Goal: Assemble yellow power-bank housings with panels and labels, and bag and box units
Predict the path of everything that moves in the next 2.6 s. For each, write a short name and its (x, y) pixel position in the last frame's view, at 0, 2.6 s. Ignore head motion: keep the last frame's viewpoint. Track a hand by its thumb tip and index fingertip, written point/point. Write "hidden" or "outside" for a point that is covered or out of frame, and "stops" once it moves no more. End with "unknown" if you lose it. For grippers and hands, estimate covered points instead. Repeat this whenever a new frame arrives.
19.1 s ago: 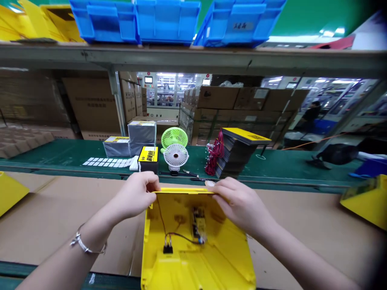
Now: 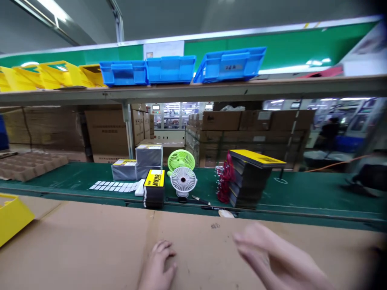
yellow and black panel with red wire: (257, 157) (247, 145)

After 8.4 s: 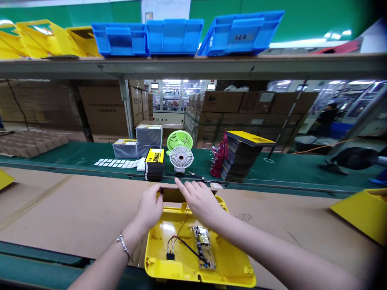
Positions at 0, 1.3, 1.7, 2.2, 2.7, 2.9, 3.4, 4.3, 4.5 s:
yellow power-bank housing: (197, 242) (198, 243) (200, 238) (189, 210) (188, 212) (188, 212) (188, 211) (207, 212) (207, 212)
yellow printed label with 3M backing: (155, 155) (155, 155) (155, 155) (155, 155) (155, 155) (155, 155) (155, 155) (170, 221) (175, 242)
left hand: (162, 194)/(168, 190) (158, 197)/(162, 195) (158, 191)/(162, 191) (169, 205)/(168, 190) (169, 183)/(167, 183) (169, 181)/(167, 184) (160, 171)/(156, 159) (165, 181)/(160, 167) (187, 214)/(186, 194)
right hand: (191, 195)/(177, 180) (177, 209)/(175, 206) (208, 191)/(206, 193) (205, 200)/(203, 187) (202, 188)/(199, 181) (201, 185)/(199, 181) (203, 180)/(200, 182) (210, 184)/(208, 178) (192, 206)/(189, 201)

